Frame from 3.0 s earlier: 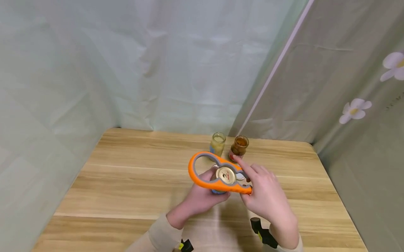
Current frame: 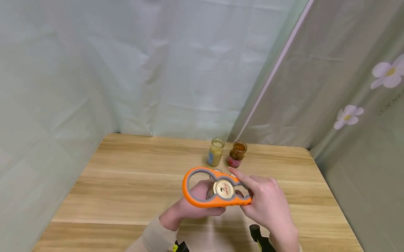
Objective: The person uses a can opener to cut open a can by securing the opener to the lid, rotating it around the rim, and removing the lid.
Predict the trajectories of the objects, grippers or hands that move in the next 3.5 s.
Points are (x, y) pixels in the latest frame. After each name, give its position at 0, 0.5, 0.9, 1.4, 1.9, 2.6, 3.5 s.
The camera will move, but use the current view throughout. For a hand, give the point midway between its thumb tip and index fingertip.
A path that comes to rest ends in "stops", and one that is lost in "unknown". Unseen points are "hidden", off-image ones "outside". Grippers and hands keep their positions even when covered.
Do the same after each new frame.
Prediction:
orange and gray jar opener: (217, 188) (216, 192) (217, 198) (217, 198) (217, 197) (223, 191) (237, 180)
glass jar with blue label: (217, 193) (216, 196) (216, 201) (216, 200) (215, 200) (207, 188) (193, 168)
gold jar lid with white underside: (223, 189) (225, 192) (225, 197) (225, 197) (226, 196) (231, 191) (244, 181)
left hand: (223, 200) (225, 202) (227, 208) (228, 209) (225, 207) (213, 191) (196, 170)
right hand: (230, 183) (230, 184) (230, 185) (231, 185) (232, 185) (234, 179) (248, 176)

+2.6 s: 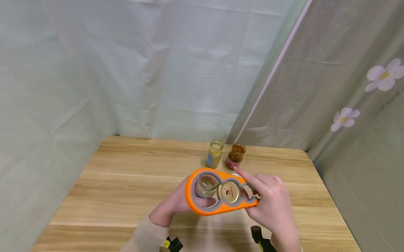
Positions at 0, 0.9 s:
orange and gray jar opener: (222, 192) (235, 181)
glass jar with blue label: (206, 189) (192, 169)
gold jar lid with white underside: (230, 192) (242, 182)
left hand: (211, 192) (195, 171)
right hand: (233, 180) (246, 177)

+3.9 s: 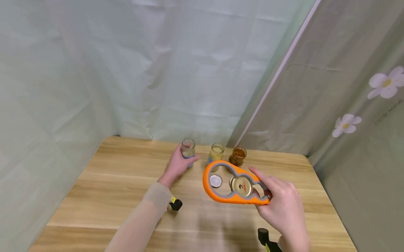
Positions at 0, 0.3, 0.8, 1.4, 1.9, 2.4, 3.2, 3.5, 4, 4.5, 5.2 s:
orange and gray jar opener: (235, 184) (236, 185) (229, 187) (224, 189) (220, 191) (216, 195) (213, 201) (214, 201) (215, 200) (221, 195) (225, 188)
gold jar lid with white underside: (242, 186) (243, 187) (236, 189) (231, 190) (227, 190) (223, 195) (220, 199) (221, 199) (220, 199) (210, 188) (186, 178)
left hand: (187, 151) (182, 150) (165, 154) (210, 181) (214, 188) (213, 189) (215, 193) (218, 193) (216, 193) (206, 186) (183, 177)
right hand: (245, 182) (247, 183) (240, 184) (235, 183) (231, 185) (227, 187) (224, 189) (226, 189) (228, 188) (232, 184) (236, 181)

